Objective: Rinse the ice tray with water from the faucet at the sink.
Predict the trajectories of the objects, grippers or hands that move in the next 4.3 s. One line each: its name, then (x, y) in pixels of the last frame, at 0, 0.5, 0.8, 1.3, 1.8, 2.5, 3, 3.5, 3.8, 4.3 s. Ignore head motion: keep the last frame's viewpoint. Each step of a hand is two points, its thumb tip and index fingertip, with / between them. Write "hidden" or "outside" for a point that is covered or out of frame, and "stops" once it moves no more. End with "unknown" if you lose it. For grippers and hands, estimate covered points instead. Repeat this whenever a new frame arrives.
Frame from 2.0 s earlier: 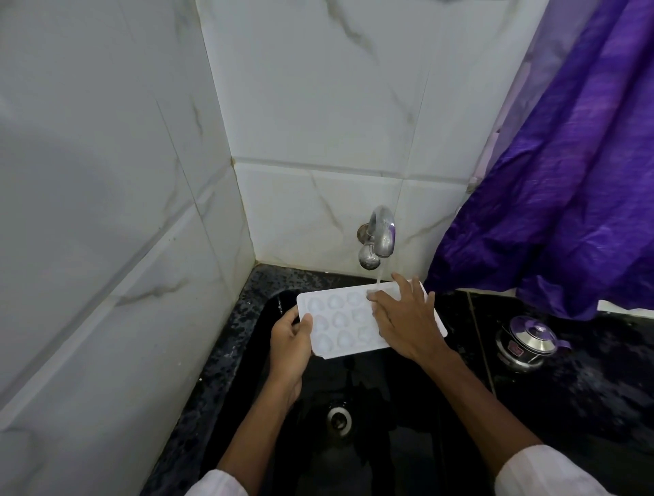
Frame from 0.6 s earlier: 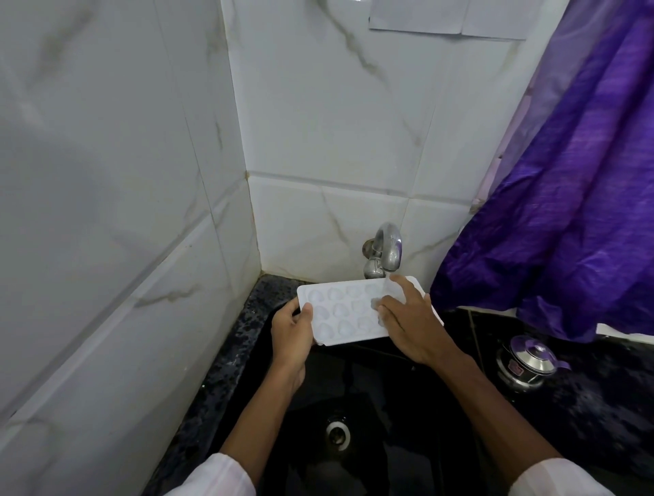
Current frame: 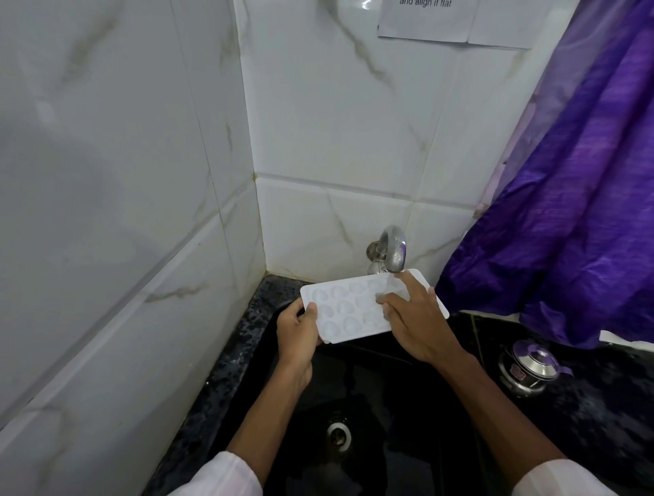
white plastic ice tray: (369, 306) (371, 306) (368, 303) (362, 298) (361, 298) (362, 302) (358, 355) (355, 361) (359, 346) (364, 350)
left hand: (311, 305)/(322, 296) (312, 304)/(322, 295) (308, 304)/(318, 294) (308, 301)/(316, 293) (304, 302)/(311, 293) (308, 305)/(314, 296) (297, 351)/(305, 342) (289, 361)/(290, 346) (290, 345)/(292, 334) (293, 345)/(295, 336)
right hand: (392, 301)/(378, 302) (390, 303)/(380, 303) (402, 303)/(390, 300) (393, 310)/(382, 307) (389, 309)/(380, 304) (390, 312)/(381, 310) (417, 350)/(411, 341) (412, 367)/(418, 360) (418, 356)/(424, 347) (421, 366)/(427, 358)

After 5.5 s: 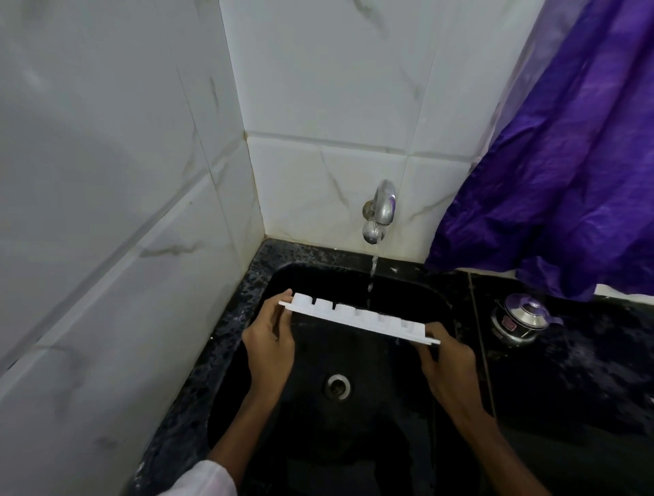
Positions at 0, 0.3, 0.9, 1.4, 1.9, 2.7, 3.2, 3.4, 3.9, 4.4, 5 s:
white plastic ice tray: (359, 320) (349, 327) (323, 352) (347, 358) (355, 316) (336, 305) stops
left hand: (284, 309)/(288, 291) (294, 316)/(275, 296) (305, 332)/(311, 331) (307, 323)/(309, 313) (300, 328)/(307, 320) (278, 313)/(289, 307) stops
right hand: (415, 343)/(415, 336) (399, 361)/(403, 352) (377, 370)/(383, 361) (394, 324)/(396, 314) (406, 317)/(409, 312) (381, 281)/(377, 273) (374, 281)/(374, 274) stops

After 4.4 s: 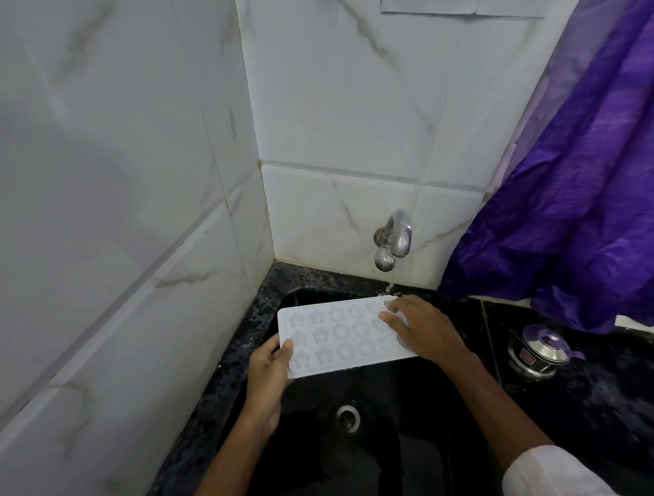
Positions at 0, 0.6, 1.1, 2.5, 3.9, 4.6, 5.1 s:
white plastic ice tray: (348, 335) (348, 335) (342, 322) (343, 320) (338, 310) (333, 305) (333, 305)
left hand: (290, 342)/(302, 335) (291, 342)/(302, 334) (289, 334)/(300, 327) (291, 328)/(300, 320) (287, 322)/(296, 314) (282, 318)/(291, 311) (282, 319)/(291, 312)
right hand: (384, 312)/(388, 306) (384, 311)/(387, 305) (384, 307)/(390, 299) (381, 307)/(386, 302) (382, 300)/(385, 288) (383, 301)/(383, 294) (380, 301)/(384, 297)

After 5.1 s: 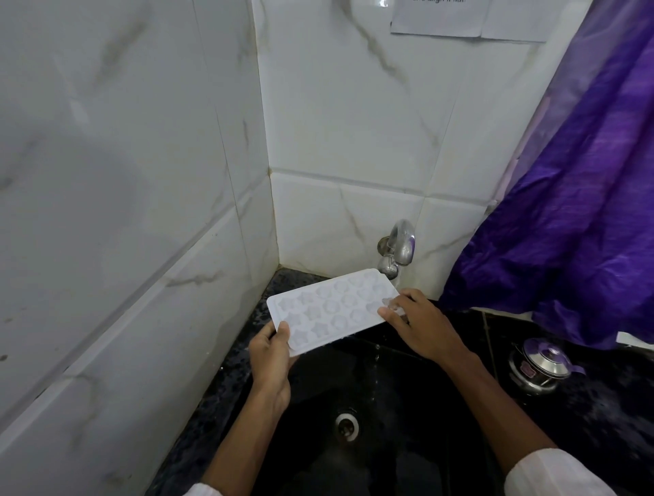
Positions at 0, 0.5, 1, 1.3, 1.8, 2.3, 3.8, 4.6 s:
white plastic ice tray: (336, 311) (335, 311) (339, 325) (349, 343) (356, 352) (358, 340) (366, 325) (360, 321)
left hand: (285, 323)/(295, 315) (284, 323)/(294, 315) (287, 333)/(296, 326) (294, 350)/(305, 344) (301, 357)/(307, 346) (297, 345)/(300, 333) (310, 325)/(321, 322) (306, 322)/(318, 318)
right hand: (383, 308)/(386, 304) (383, 309)/(387, 303) (401, 309)/(404, 302) (413, 330)/(412, 320) (418, 352)/(417, 346) (421, 349)/(423, 345) (413, 321)/(413, 306) (393, 303)/(386, 295)

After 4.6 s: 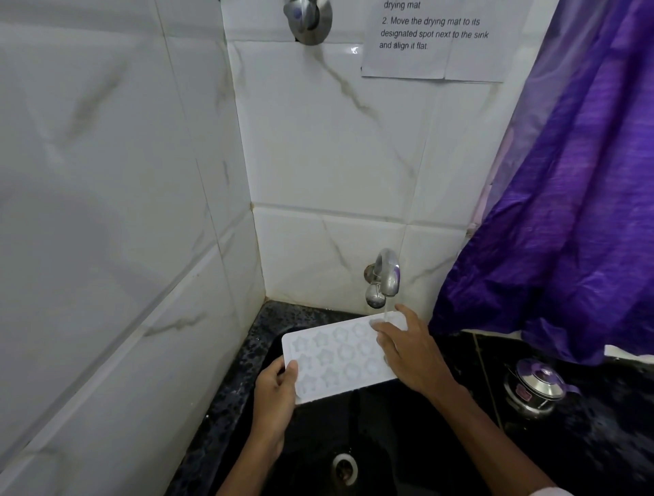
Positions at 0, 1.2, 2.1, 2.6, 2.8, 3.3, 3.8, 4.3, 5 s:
white plastic ice tray: (350, 356) (348, 340) (350, 342) (348, 344) (347, 344) (346, 334) (344, 328) (344, 332) (356, 359)
left hand: (295, 361)/(308, 355) (294, 348)/(305, 342) (296, 348)/(306, 341) (293, 350)/(304, 343) (293, 351)/(303, 344) (292, 342)/(303, 336) (291, 337)/(300, 331) (290, 341)/(299, 333) (296, 364)/(306, 358)
right hand: (383, 334)/(375, 325) (398, 327)/(393, 314) (389, 331)/(381, 326) (387, 330)/(382, 328) (387, 332)/(379, 326) (394, 322)/(387, 316) (388, 325)/(381, 328) (389, 329)/(381, 335) (415, 346)/(408, 340)

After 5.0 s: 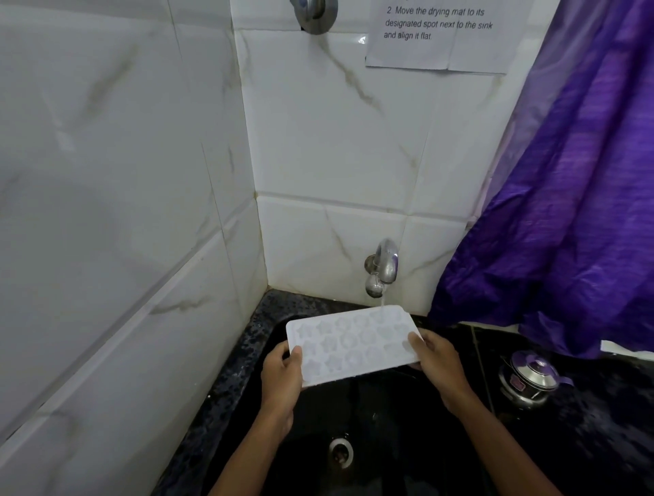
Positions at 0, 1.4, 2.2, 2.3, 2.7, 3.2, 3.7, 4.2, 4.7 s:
white plastic ice tray: (354, 345) (374, 353) (373, 360) (375, 357) (372, 341) (371, 335) (372, 337) (370, 338) (365, 321)
left hand: (295, 347)/(305, 342) (313, 365)/(314, 358) (312, 356)/(316, 356) (314, 350)/(318, 352) (312, 334)/(318, 334) (312, 326)/(319, 326) (311, 327)/(319, 329) (309, 329)/(317, 329) (311, 316)/(319, 319)
right hand: (412, 334)/(405, 329) (435, 356)/(438, 359) (437, 357)/(434, 355) (440, 352)/(436, 351) (438, 334)/(434, 319) (393, 318)/(382, 320) (391, 320)/(380, 324) (389, 324)/(377, 323) (399, 318)/(387, 320)

